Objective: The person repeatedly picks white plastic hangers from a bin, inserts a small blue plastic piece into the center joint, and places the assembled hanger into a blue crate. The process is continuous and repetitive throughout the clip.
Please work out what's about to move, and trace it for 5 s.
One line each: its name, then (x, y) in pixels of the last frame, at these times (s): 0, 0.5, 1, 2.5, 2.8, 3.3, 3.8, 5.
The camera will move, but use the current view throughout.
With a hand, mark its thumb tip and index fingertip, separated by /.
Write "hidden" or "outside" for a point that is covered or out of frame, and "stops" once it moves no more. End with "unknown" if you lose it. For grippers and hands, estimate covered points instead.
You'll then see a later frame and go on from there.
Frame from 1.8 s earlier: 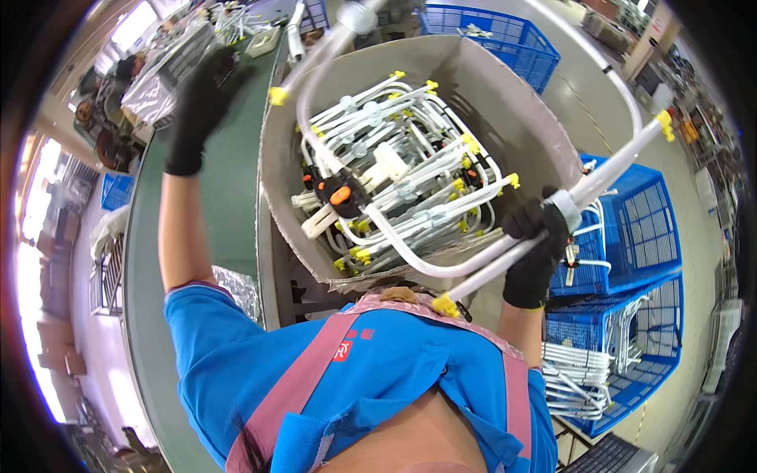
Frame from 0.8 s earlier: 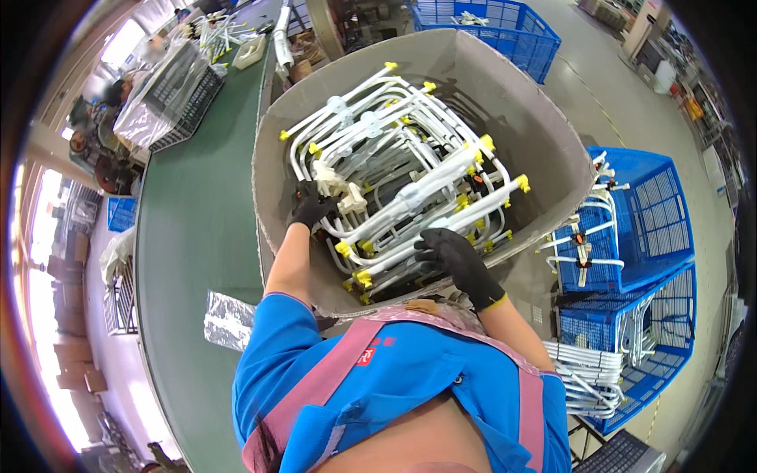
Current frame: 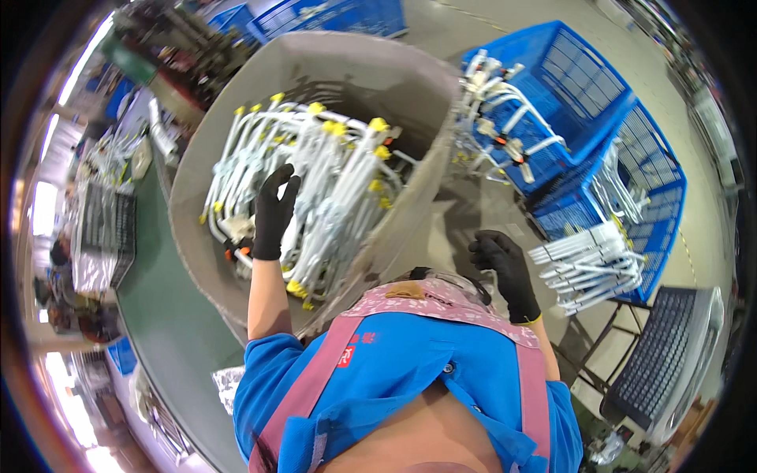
white U-shaped tube with black and orange clamp: (518, 150) (518, 150) (519, 157) (538, 196) (533, 216) (533, 230) (532, 205) (608, 228)
plain white U-shaped tube with yellow tips: hidden (604, 273) (604, 273) (604, 273) (604, 273) (594, 279) (635, 270) (583, 392)
left hand: (297, 184)/(292, 173) (517, 203)/(515, 192) (536, 180)/(535, 181) (573, 155)/(573, 168) (574, 179)/(575, 193) (576, 188)/(573, 203) (577, 195)/(569, 195) (630, 247)/(640, 240)
right hand: (485, 243)/(477, 239) (590, 284)/(582, 277) (608, 272)/(602, 268) (624, 312)/(621, 312) (606, 295)/(599, 300) (590, 272)/(583, 278) (660, 269)/(657, 267) (589, 455)/(588, 454)

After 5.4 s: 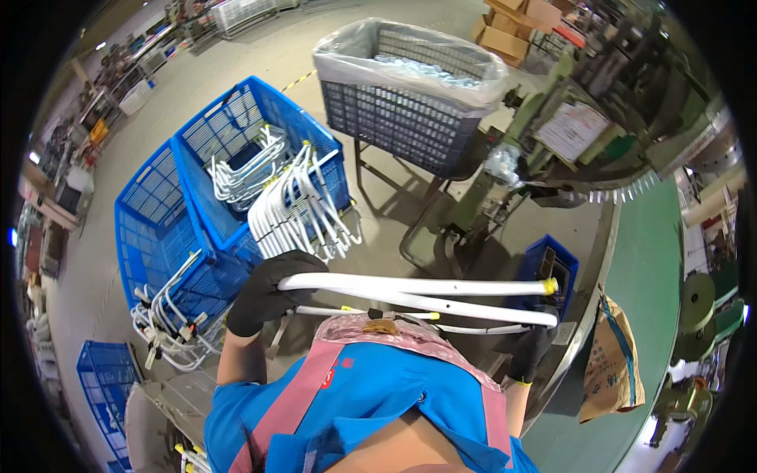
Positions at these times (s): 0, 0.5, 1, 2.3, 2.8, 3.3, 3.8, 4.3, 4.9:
white U-shaped tube with black and orange clamp: (378, 287) (445, 283) (443, 250) (454, 227) (465, 254) (477, 284) (470, 277) (476, 251) (498, 192)
plain white U-shaped tube with yellow tips: (461, 310) (459, 287) (451, 216) (435, 193) (472, 222) (483, 257) (480, 250) (488, 225) (483, 187)
small pale blue plastic joint piece: hidden hidden hidden (457, 66) (485, 167) (506, 199) stops
left hand: (312, 298)/(320, 278) (413, 253)/(432, 238) (438, 106)/(443, 104) (464, 63)/(467, 71) (489, 172)/(491, 177) (507, 197)/(503, 195) (487, 204)/(488, 198) (476, 194)/(483, 183) (445, 154)/(459, 144)
right hand: (540, 313)/(539, 318) (496, 332)/(502, 325) (471, 283)/(474, 277) (464, 261)/(467, 260) (494, 282)/(494, 274) (512, 310)/(510, 305) (506, 311)/(508, 300) (511, 271)/(510, 262) (522, 239)/(521, 228)

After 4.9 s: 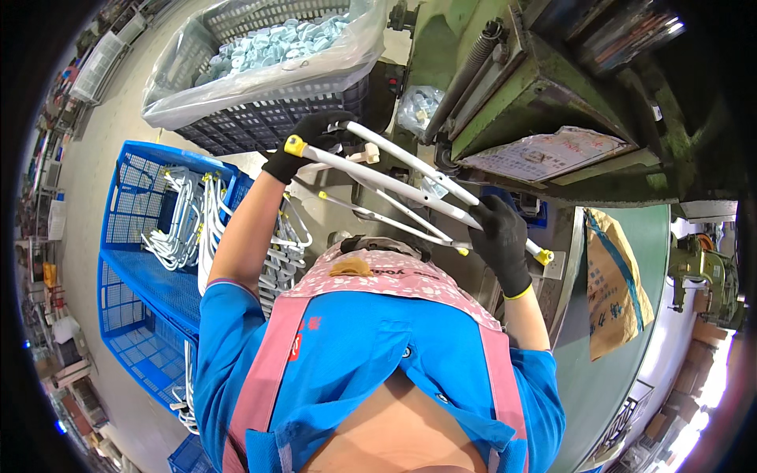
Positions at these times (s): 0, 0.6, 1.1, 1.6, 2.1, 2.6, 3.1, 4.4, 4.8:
white U-shaped tube with black and orange clamp: (426, 169) (431, 172) (421, 177) (418, 180) (403, 181) (407, 182) (410, 181) (407, 179) (443, 184)
plain white U-shaped tube with yellow tips: (402, 189) (405, 189) (389, 223) (390, 226) (419, 178) (424, 171) (434, 171) (421, 172) (417, 172)
small pale blue plastic joint piece: hidden hidden hidden (327, 183) (326, 197) (327, 202) hidden (387, 211) (410, 190)
left hand: (340, 141)/(351, 120) (356, 127)/(372, 114) (352, 149)/(363, 137) (339, 169)/(347, 153) (332, 180)/(335, 165) (331, 185)/(334, 167) (330, 184)/(332, 168) (368, 196)/(394, 184) (430, 201)/(418, 172)
right hand: (476, 223)/(471, 210) (466, 231)/(466, 216) (462, 241)/(459, 231) (464, 245)/(466, 228) (476, 210)/(477, 193) (477, 203)/(479, 186) (457, 242)/(464, 209) (451, 214)/(467, 179) (446, 209)/(459, 179)

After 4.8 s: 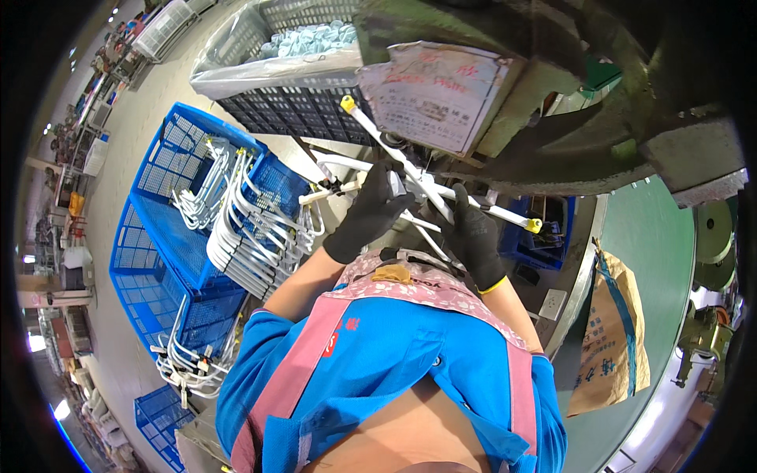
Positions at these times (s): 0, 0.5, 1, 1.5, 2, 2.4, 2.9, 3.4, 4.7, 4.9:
white U-shaped tube with black and orange clamp: (438, 189) (437, 189) (439, 189) (436, 189) (439, 195) (443, 200) (442, 200) (452, 196) (382, 213) (363, 211)
plain white U-shaped tube with yellow tips: (414, 173) (429, 186) (427, 186) (406, 177) (414, 179) (420, 181) (420, 182) (425, 175) (426, 250) (386, 262)
small pale blue plastic joint piece: (420, 184) (419, 185) (419, 186) (419, 187) (425, 193) (429, 194) (429, 195) (436, 191) hidden hidden
small pale blue plastic joint piece: (396, 184) (405, 182) (413, 181) (420, 179) (430, 188) (438, 191) (438, 193) (446, 188) hidden hidden
left hand: (414, 199)/(407, 169) (436, 200)/(436, 162) (429, 212)/(430, 166) (370, 176)/(382, 153) (367, 166)/(378, 149) (374, 163)/(387, 148) (376, 168)/(390, 150) (376, 158)/(391, 139) (357, 203)/(360, 193) (308, 172)/(304, 168)
right hand: (439, 216)/(453, 186) (438, 217)/(446, 210) (439, 214)/(448, 202) (459, 207)/(471, 194) (467, 215)/(475, 206) (470, 220)/(480, 215) (471, 219)/(481, 217) (481, 222)/(494, 214) (444, 302)/(446, 296) (447, 299)/(453, 290)

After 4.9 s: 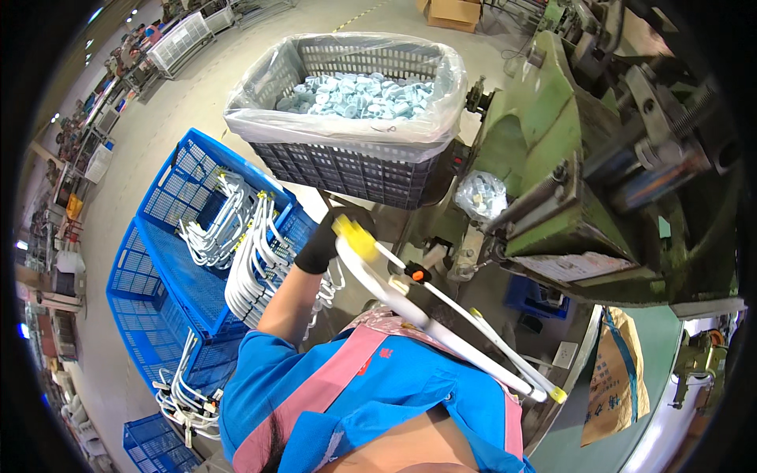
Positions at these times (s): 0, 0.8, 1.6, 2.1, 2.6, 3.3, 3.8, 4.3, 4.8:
white U-shaped tube with black and orange clamp: (416, 284) (431, 310) (429, 315) (425, 298) (434, 292) (456, 304) (455, 302) (454, 291) (451, 265)
plain white U-shaped tube with yellow tips: (438, 331) (428, 330) (427, 335) (422, 320) (456, 320) (461, 321) (461, 318) (460, 309) (462, 282)
small pale blue plastic joint piece: hidden hidden hidden (403, 191) (423, 298) (477, 262) stops
small pale blue plastic joint piece: hidden hidden hidden (404, 210) hidden hidden hidden (422, 276) (401, 254)
left hand: (371, 246)/(366, 241) (355, 105)/(354, 106) (383, 113)/(380, 115) (416, 160)/(435, 174) (423, 314)/(438, 307) (484, 272)/(485, 254) (464, 276)/(465, 252) (429, 277)/(429, 262) (411, 259)/(412, 245)
right hand: (482, 359)/(486, 350) (451, 358)/(462, 345) (446, 369)/(453, 357) (448, 349)/(458, 342) (463, 329)/(470, 322) (492, 335)/(497, 321) (489, 335)/(492, 318) (482, 322)/(488, 304) (505, 293)/(505, 270)

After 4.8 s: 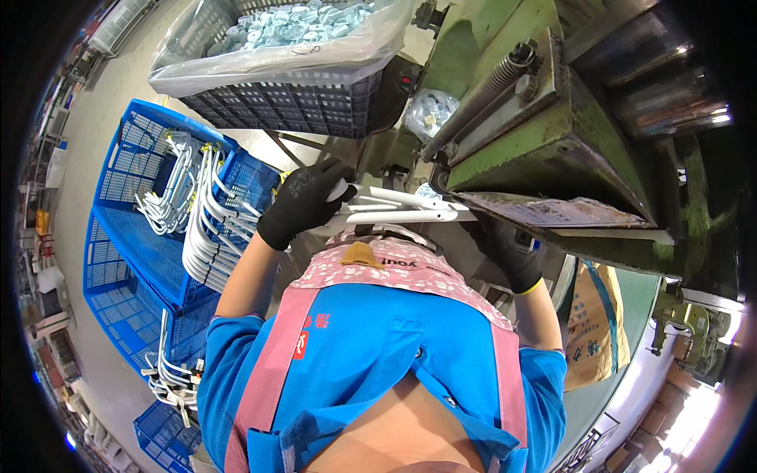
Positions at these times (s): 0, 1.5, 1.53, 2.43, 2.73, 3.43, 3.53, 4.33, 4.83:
white U-shaped tube with black and orange clamp: (400, 197) (397, 187) (396, 187) (407, 181) (409, 182) (406, 187) (405, 185) (414, 185) (411, 200)
plain white U-shaped tube with yellow tips: (414, 216) (410, 196) (410, 197) (441, 202) (442, 205) (416, 195) (417, 197) (450, 209) (453, 226)
small pale blue plastic joint piece: (427, 193) (427, 193) (427, 193) (427, 193) (427, 193) (430, 203) (430, 204) (432, 202) (432, 221)
small pale blue plastic joint piece: (338, 190) (348, 162) (350, 162) (426, 192) (429, 195) (430, 195) (431, 197) (437, 196) (438, 212)
left hand: (350, 194)/(350, 178) (355, 167)/(357, 146) (356, 166)/(357, 145) (434, 213)/(434, 179) (432, 215)/(431, 188) (356, 169)/(362, 156) (357, 167)/(364, 156) (368, 159)/(365, 158) (356, 178)/(369, 161)
right hand: (468, 226)/(465, 201) (484, 206)/(465, 187) (479, 208)/(466, 191) (453, 223)/(468, 198) (453, 226)/(467, 202) (459, 219)/(474, 203) (463, 220)/(478, 206) (466, 220)/(481, 209) (468, 241)/(481, 231)

